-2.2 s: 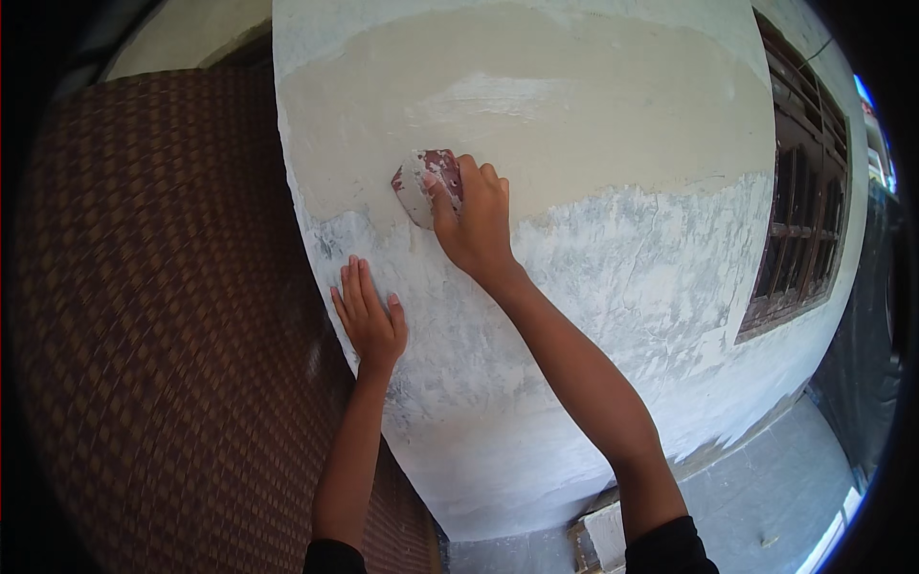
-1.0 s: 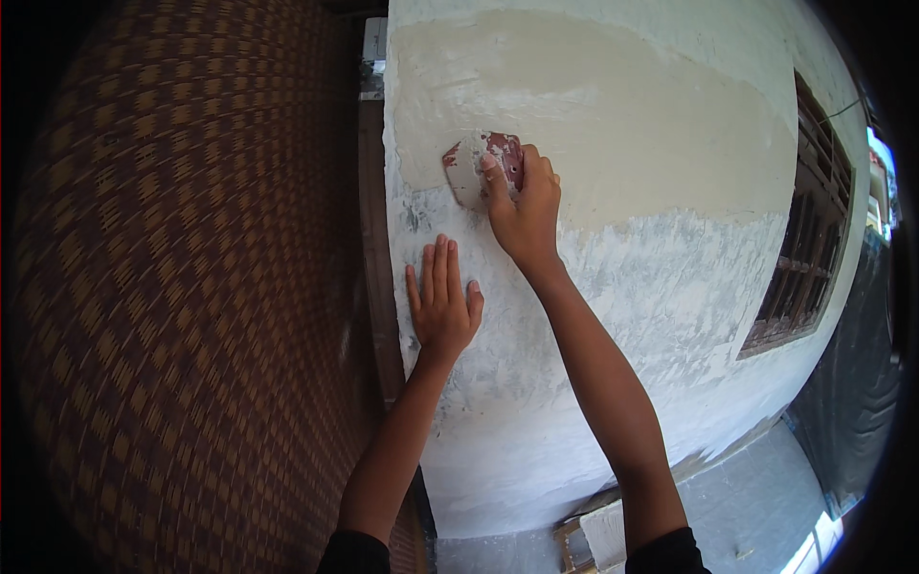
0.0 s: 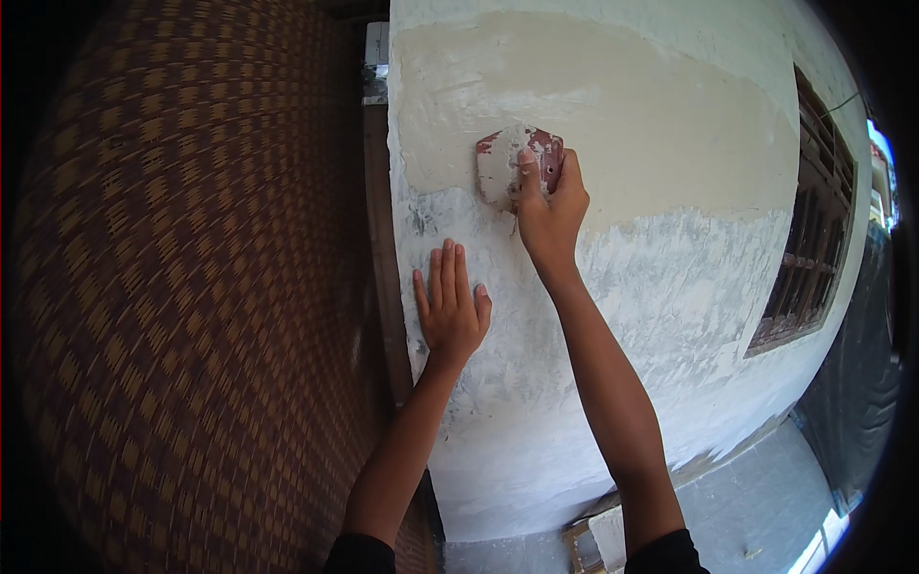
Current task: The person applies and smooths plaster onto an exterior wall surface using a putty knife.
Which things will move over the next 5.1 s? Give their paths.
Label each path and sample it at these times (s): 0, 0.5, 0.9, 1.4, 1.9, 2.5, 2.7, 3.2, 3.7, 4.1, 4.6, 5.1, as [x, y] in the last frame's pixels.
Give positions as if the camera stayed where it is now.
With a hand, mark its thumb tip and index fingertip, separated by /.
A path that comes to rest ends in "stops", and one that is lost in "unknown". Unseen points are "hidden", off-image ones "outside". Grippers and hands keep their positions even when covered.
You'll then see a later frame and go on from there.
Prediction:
red plaster-coated putty knife: [517, 165] [513, 172] [538, 171] [505, 179] [539, 182] [546, 178] [566, 178] [553, 189] [535, 190] [549, 189] [592, 181] [571, 179]
right hand: [523, 157]/[532, 157] [519, 165]/[533, 163] [530, 165]/[540, 167] [518, 172]/[528, 170] [543, 178]/[552, 184] [546, 173]/[553, 177] [566, 170]/[571, 176] [552, 183]/[565, 184] [560, 180]/[569, 180] [572, 176]/[582, 177] [609, 176]/[616, 181] [592, 173]/[602, 173]

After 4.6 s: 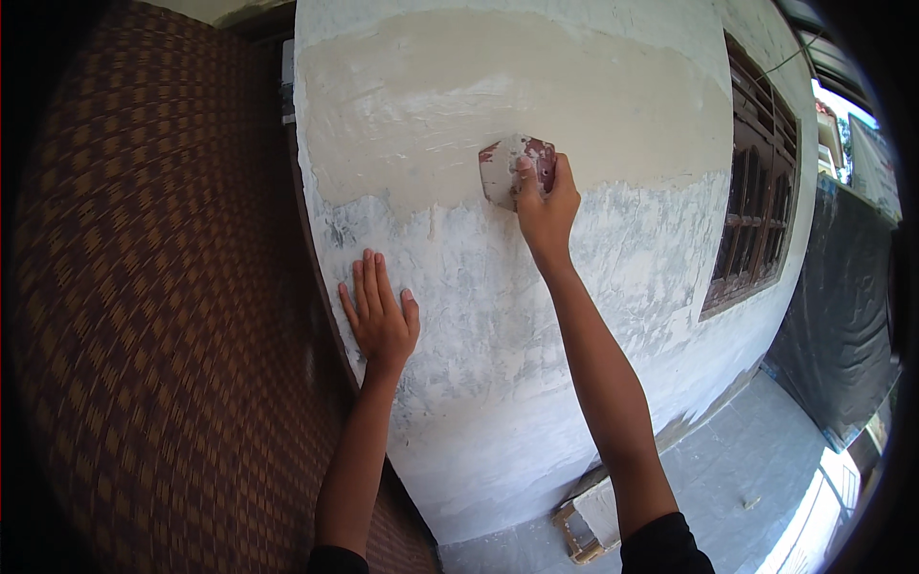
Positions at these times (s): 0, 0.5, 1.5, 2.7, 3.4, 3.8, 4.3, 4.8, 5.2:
red plaster-coated putty knife: [515, 169] [492, 170] [477, 152] [482, 163] [450, 174] [506, 151] [442, 164] [432, 173] [616, 176]
right hand: [532, 162]/[541, 166] [513, 161]/[524, 160] [470, 148]/[482, 147] [483, 158]/[492, 162] [464, 162]/[478, 163] [505, 141]/[511, 148] [463, 150]/[477, 145] [445, 171]/[456, 155] [628, 166]/[622, 175]

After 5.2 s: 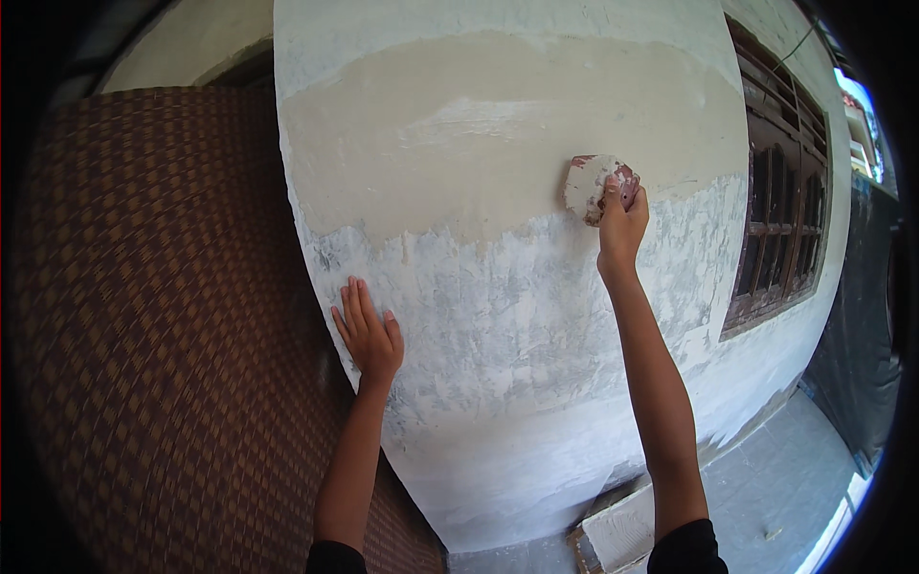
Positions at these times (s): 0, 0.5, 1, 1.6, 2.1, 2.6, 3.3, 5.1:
red plaster-coated putty knife: [599, 188] [590, 333] [626, 453] [656, 510] [664, 527] [641, 518] [609, 512] [627, 548]
left hand: [385, 313]/[360, 283] [419, 379]/[393, 351] [478, 458]/[465, 438] [573, 527]/[563, 515] [603, 558]/[594, 550] [601, 568]/[587, 560] [609, 568]/[595, 561] [612, 570]/[599, 559]
right hand: [610, 176]/[607, 186] [603, 321]/[596, 320] [636, 444]/[631, 444] [667, 501]/[660, 502] [674, 517]/[669, 519] [647, 514]/[648, 513] [610, 510]/[608, 507] [635, 545]/[629, 546]

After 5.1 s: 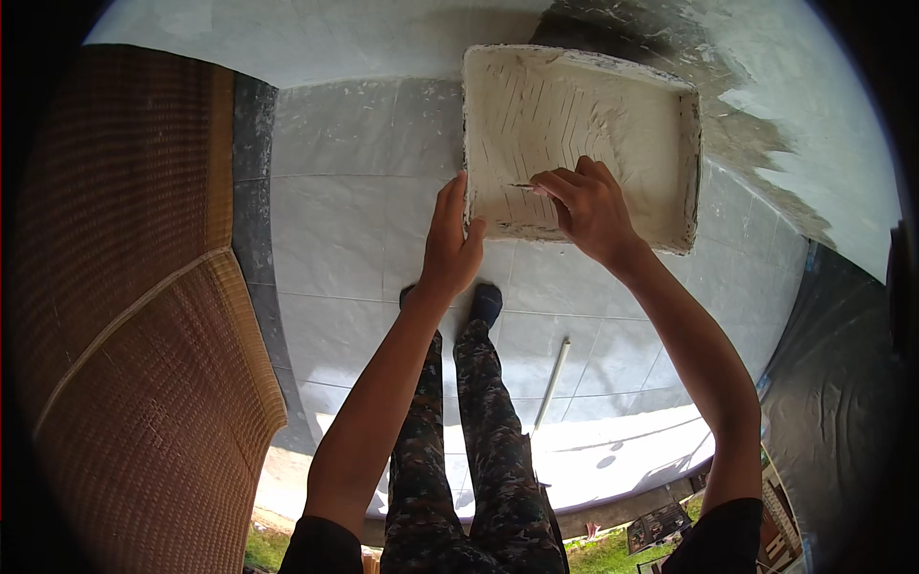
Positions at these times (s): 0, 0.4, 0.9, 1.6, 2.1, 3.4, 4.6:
red plaster-coated putty knife: [534, 188] [531, 219] [533, 189] [568, 172] [731, 118] hidden hidden
right hand: [555, 192]/[541, 184] [550, 220]/[544, 215] [532, 183]/[523, 175] [563, 161]/[554, 151] [772, 130]/[733, 91] unknown

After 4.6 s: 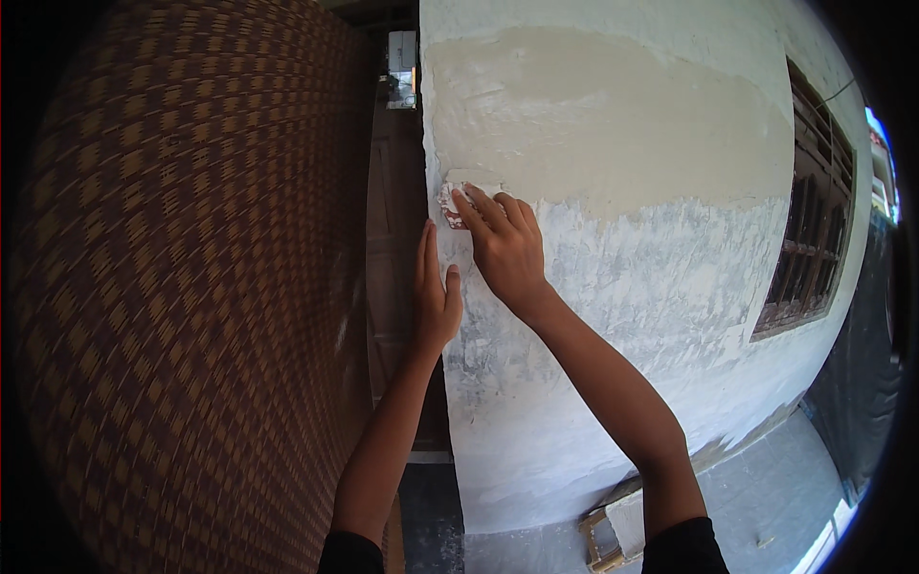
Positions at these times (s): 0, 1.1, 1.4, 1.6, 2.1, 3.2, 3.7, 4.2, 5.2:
red plaster-coated putty knife: [470, 199] [465, 208] [468, 225] [473, 238] [483, 260] [518, 217] [488, 185] stops
left hand: [451, 268]/[433, 224] [443, 263]/[424, 228] [441, 267]/[422, 230] [441, 267]/[422, 228] [438, 265]/[422, 227] [468, 278]/[450, 237] [474, 278]/[455, 244] [470, 279]/[450, 244] [466, 281]/[445, 245]
right hand: [481, 220]/[461, 193] [464, 228]/[463, 198] [470, 240]/[466, 212] [474, 258]/[468, 230] [480, 283]/[478, 257] [516, 213]/[523, 211] [488, 178]/[501, 171] [495, 171]/[510, 166] [489, 180]/[503, 165]

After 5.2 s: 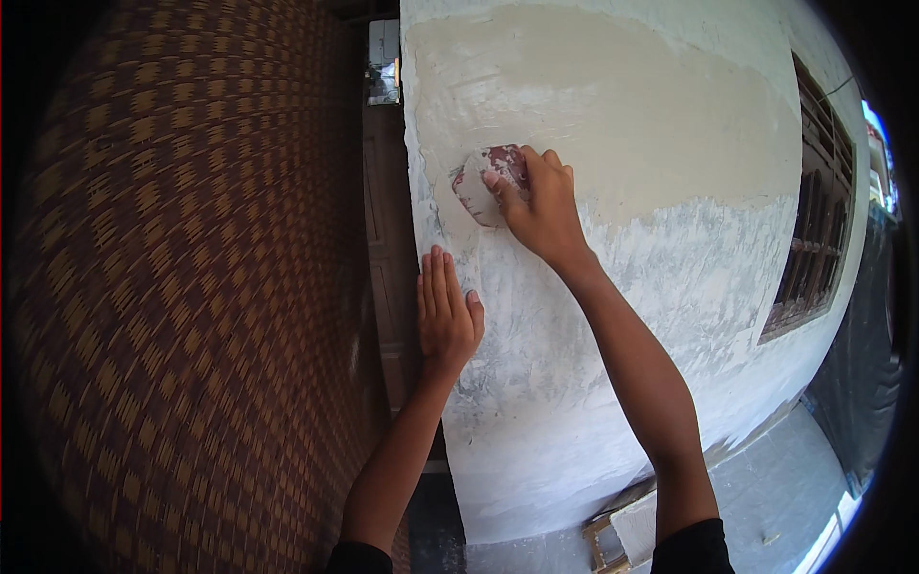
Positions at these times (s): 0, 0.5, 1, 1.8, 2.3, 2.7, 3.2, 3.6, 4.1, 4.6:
red plaster-coated putty knife: [490, 182] [541, 141] [587, 136] [570, 142] [574, 143] [568, 150] [487, 205] [552, 186] [513, 206] [493, 206]
right hand: [492, 182]/[507, 165] [545, 129]/[561, 120] [589, 121]/[597, 125] [572, 124]/[582, 126] [575, 129]/[581, 130] [570, 134]/[574, 138] [491, 203]/[504, 186] [556, 172]/[565, 170] [517, 198]/[533, 189] [496, 203]/[512, 192]

